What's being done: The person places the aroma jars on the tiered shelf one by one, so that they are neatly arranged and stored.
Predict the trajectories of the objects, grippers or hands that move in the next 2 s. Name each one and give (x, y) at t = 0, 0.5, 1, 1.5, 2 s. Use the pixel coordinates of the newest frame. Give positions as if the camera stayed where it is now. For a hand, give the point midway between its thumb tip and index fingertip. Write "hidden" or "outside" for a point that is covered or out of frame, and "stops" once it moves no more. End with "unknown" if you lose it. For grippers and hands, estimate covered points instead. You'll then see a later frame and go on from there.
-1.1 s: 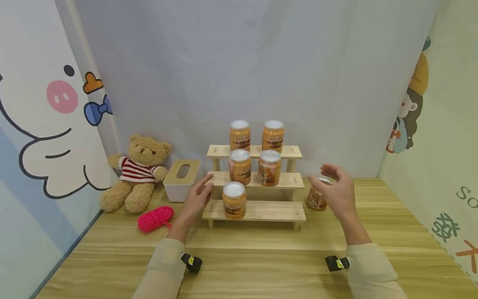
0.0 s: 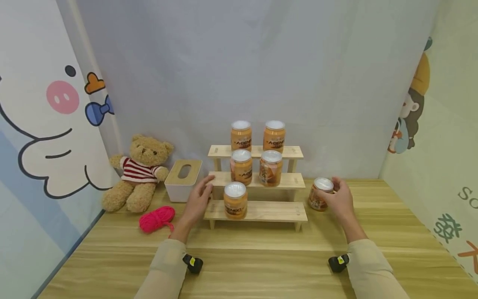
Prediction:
orange aroma jar with white lid: (320, 194) (321, 194) (325, 194) (311, 194) (288, 205)
right hand: (317, 181) (312, 184) (316, 183) (302, 185) (281, 196)

